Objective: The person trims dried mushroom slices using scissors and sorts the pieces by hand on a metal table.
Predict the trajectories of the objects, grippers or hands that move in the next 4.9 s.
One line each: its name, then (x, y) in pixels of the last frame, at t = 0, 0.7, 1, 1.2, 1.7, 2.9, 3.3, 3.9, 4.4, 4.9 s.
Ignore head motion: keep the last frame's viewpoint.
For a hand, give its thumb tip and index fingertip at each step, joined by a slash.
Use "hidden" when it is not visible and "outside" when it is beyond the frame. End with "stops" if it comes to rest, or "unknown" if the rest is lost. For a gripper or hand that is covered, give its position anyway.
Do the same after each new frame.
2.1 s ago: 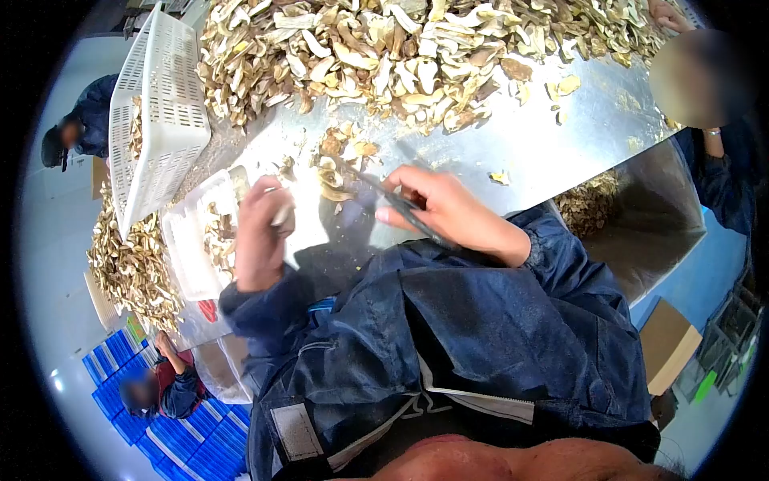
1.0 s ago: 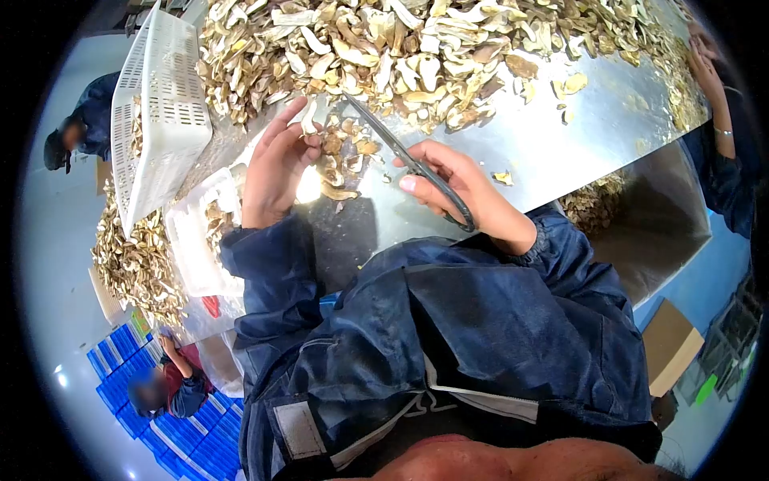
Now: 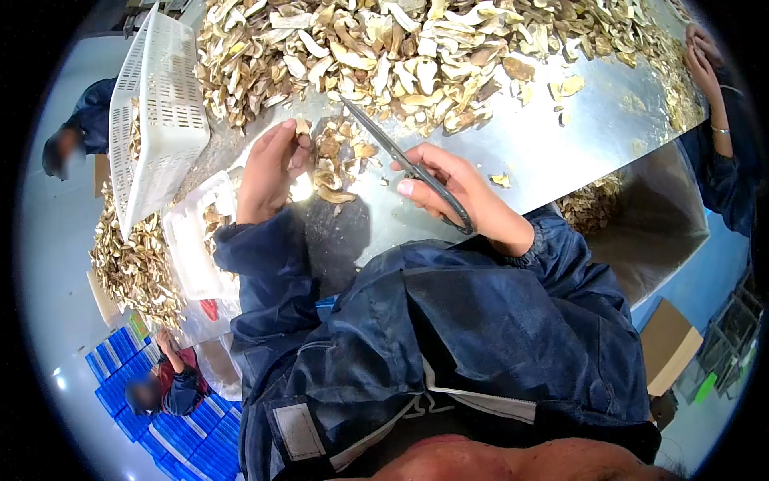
black scissors: (406, 164) (404, 166) (410, 161) (408, 162) (412, 152) (417, 158) (414, 167) (418, 167) (368, 232) (354, 269)
small brown mushroom pieces: hidden (310, 90) (288, 137) (295, 130) (285, 129) (187, 242) hidden hidden hidden hidden
small pale mushroom piece: hidden hidden hidden hidden hidden hidden (343, 127) (316, 137) (309, 174) (324, 218)
left hand: (290, 120)/(304, 126) (324, 82)/(313, 84) (281, 112)/(290, 119) (290, 95)/(297, 93) (271, 111)/(283, 115) (190, 240)/(185, 239) (345, 135)/(345, 116) (300, 139)/(302, 141) (304, 181)/(297, 176) (313, 222)/(315, 215)
right hand: (399, 188)/(396, 173) (401, 187)/(396, 172) (404, 182)/(397, 171) (402, 182)/(396, 170) (409, 172)/(401, 161) (409, 168)/(402, 158) (411, 169)/(404, 157) (408, 184)/(404, 166) (374, 249)/(387, 199) (378, 256)/(394, 228)

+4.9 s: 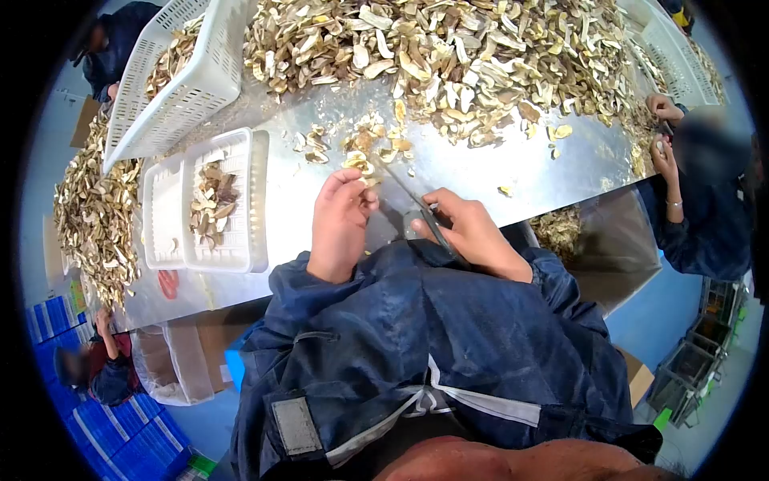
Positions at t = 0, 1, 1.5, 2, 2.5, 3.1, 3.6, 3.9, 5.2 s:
black scissors: (423, 208) (447, 185) (439, 189) (439, 189) (439, 189) (444, 188) (487, 198) (457, 187) (435, 194)
small pale mushroom piece: (369, 180) (417, 189) hidden hidden hidden hidden hidden hidden hidden
cream mushroom slice: hidden hidden (450, 118) (448, 145) (440, 157) (382, 148) (368, 148) (392, 155) (365, 149)
left hand: (357, 182)/(360, 177) (434, 173)/(442, 161) (428, 177)/(435, 170) (414, 161)/(417, 155) (432, 163)/(439, 170) (401, 143)/(401, 140) (388, 138)/(389, 138) (414, 153)/(414, 154) (353, 134)/(371, 133)
right hand: (414, 224)/(425, 207) (459, 206)/(468, 193) (464, 136)/(465, 122) (456, 156)/(465, 143) (451, 162)/(452, 148) (472, 211)/(462, 177) (466, 210)/(474, 177) (449, 216)/(456, 191) (421, 127)/(431, 122)

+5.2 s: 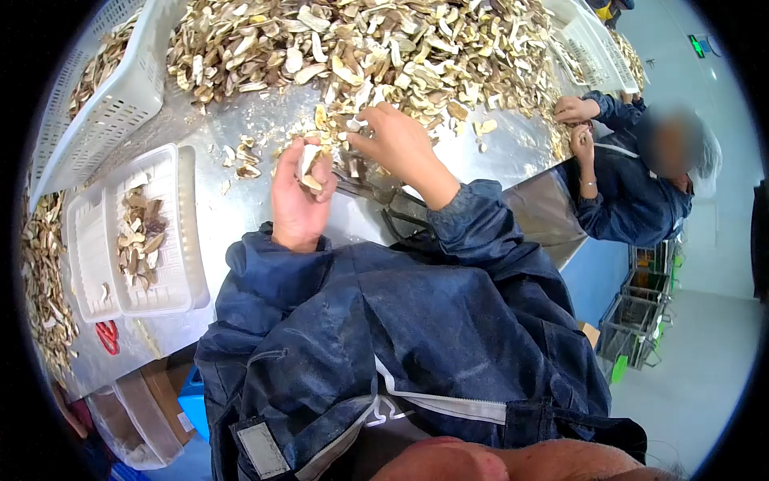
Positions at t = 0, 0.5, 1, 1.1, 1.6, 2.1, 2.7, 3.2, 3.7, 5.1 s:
cream mushroom slice: (308, 159) (319, 151) (331, 150) (333, 148) (334, 149) (323, 147) (292, 138) (291, 149) (308, 150) (303, 140)
left hand: (295, 142)/(314, 141) (304, 141)/(324, 133) (341, 153)/(330, 135) (344, 153)/(332, 135) (343, 153)/(333, 137) (338, 149)/(324, 132) (289, 142)/(296, 124) (277, 144)/(294, 133) (287, 142)/(317, 134) (275, 141)/(311, 132)
right hand: (359, 132)/(367, 127) (366, 131)/(370, 147) (356, 151)/(358, 155) (356, 153)/(357, 155) (355, 155)/(356, 157) (350, 150)/(351, 159) (373, 147)/(371, 137) (366, 136)/(373, 135) (344, 127)/(352, 124) (331, 90)/(347, 84)

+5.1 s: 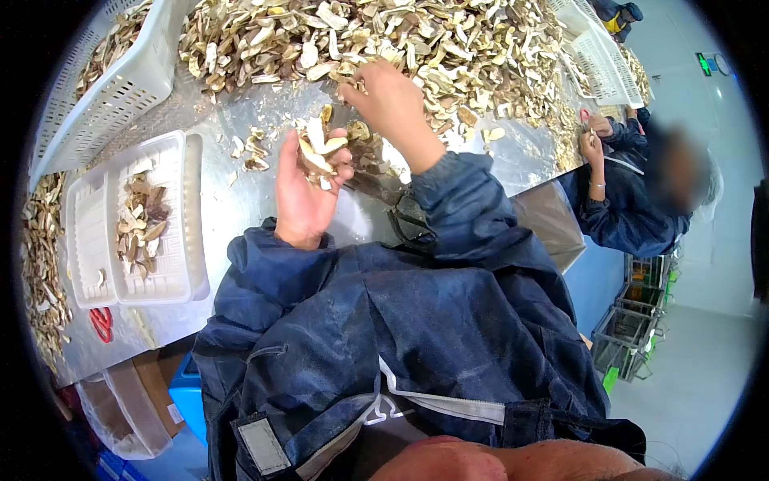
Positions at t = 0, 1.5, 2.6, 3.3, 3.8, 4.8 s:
cream mushroom slice: (316, 136) (114, 222) hidden hidden hidden hidden
long tan mushroom slice: (316, 158) (122, 227) hidden hidden hidden hidden
small white mushroom sliver: hidden hidden hidden (342, 119) (341, 124) (312, 161)
left hand: (287, 135)/(325, 129) (117, 199)/(93, 199) (327, 137)/(339, 131) (311, 138)/(319, 129) (308, 137)/(316, 128) (306, 131)/(325, 131)
right hand: (346, 88)/(362, 83) (353, 114)/(358, 111) (363, 99)/(366, 88) (354, 114)/(362, 109) (351, 125)/(355, 122) (356, 123)/(362, 112)

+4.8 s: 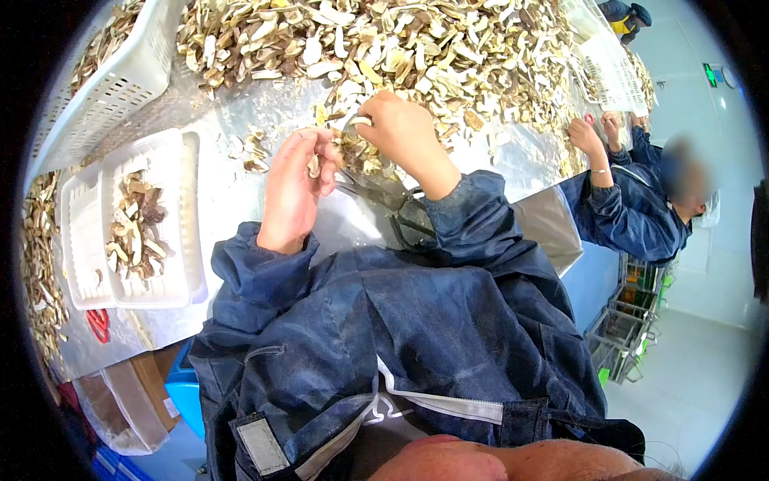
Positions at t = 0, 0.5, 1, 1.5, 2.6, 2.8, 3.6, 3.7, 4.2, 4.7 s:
black scissors: (392, 202) (392, 202) (392, 202) (392, 202) (406, 208) (438, 202) (427, 227) (442, 208) (450, 178) (445, 176)
yellowish mushroom piece: hidden (356, 87) (355, 95) (345, 104) (306, 156) (318, 156) (388, 181) (382, 174) hidden hidden
left hand: (309, 134)/(329, 134) (307, 132)/(332, 132) (303, 132)/(322, 132) (310, 130)/(319, 131) (308, 162)/(307, 160) (318, 163)/(318, 162) (388, 183)/(387, 185) (383, 176)/(385, 174) (371, 141)/(367, 137) (374, 140)/(368, 131)
right hand: (360, 124)/(367, 113) (356, 91)/(353, 83) (363, 100)/(367, 92) (353, 111)/(356, 104) (431, 228)/(414, 193) (427, 228)/(423, 192) (423, 232)/(426, 218) (436, 213)/(429, 211) (454, 180)/(443, 201) (453, 183)/(432, 193)

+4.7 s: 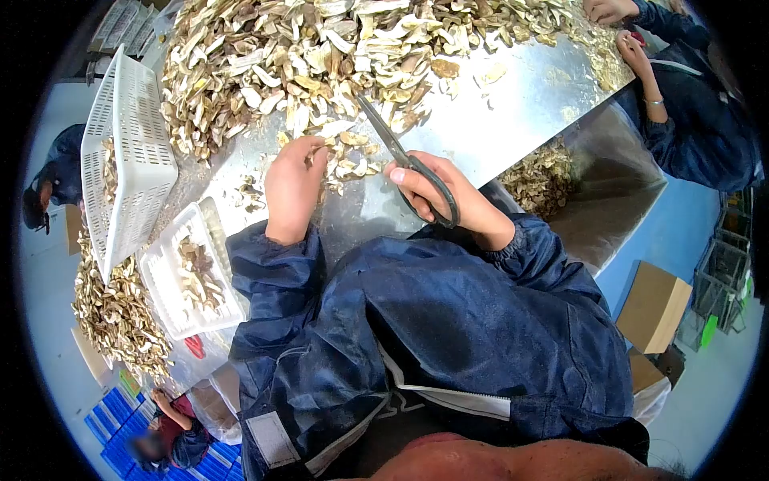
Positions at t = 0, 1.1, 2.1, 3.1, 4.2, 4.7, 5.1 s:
black scissors: (401, 158) (390, 131) (365, 149) (383, 144) stops
narrow white mushroom slice: hidden hidden hidden hidden (299, 126) (268, 135) (262, 124)
left hand: (323, 151)/(317, 143) (336, 176)/(330, 170) (312, 208)/(306, 205) (301, 143)/(293, 139) (301, 138)/(291, 148) (266, 142)/(273, 122) (282, 115)/(275, 119)
right hand: (393, 169)/(393, 182) (369, 165)/(369, 137) (344, 176)/(347, 152) (367, 172)/(367, 152) stops

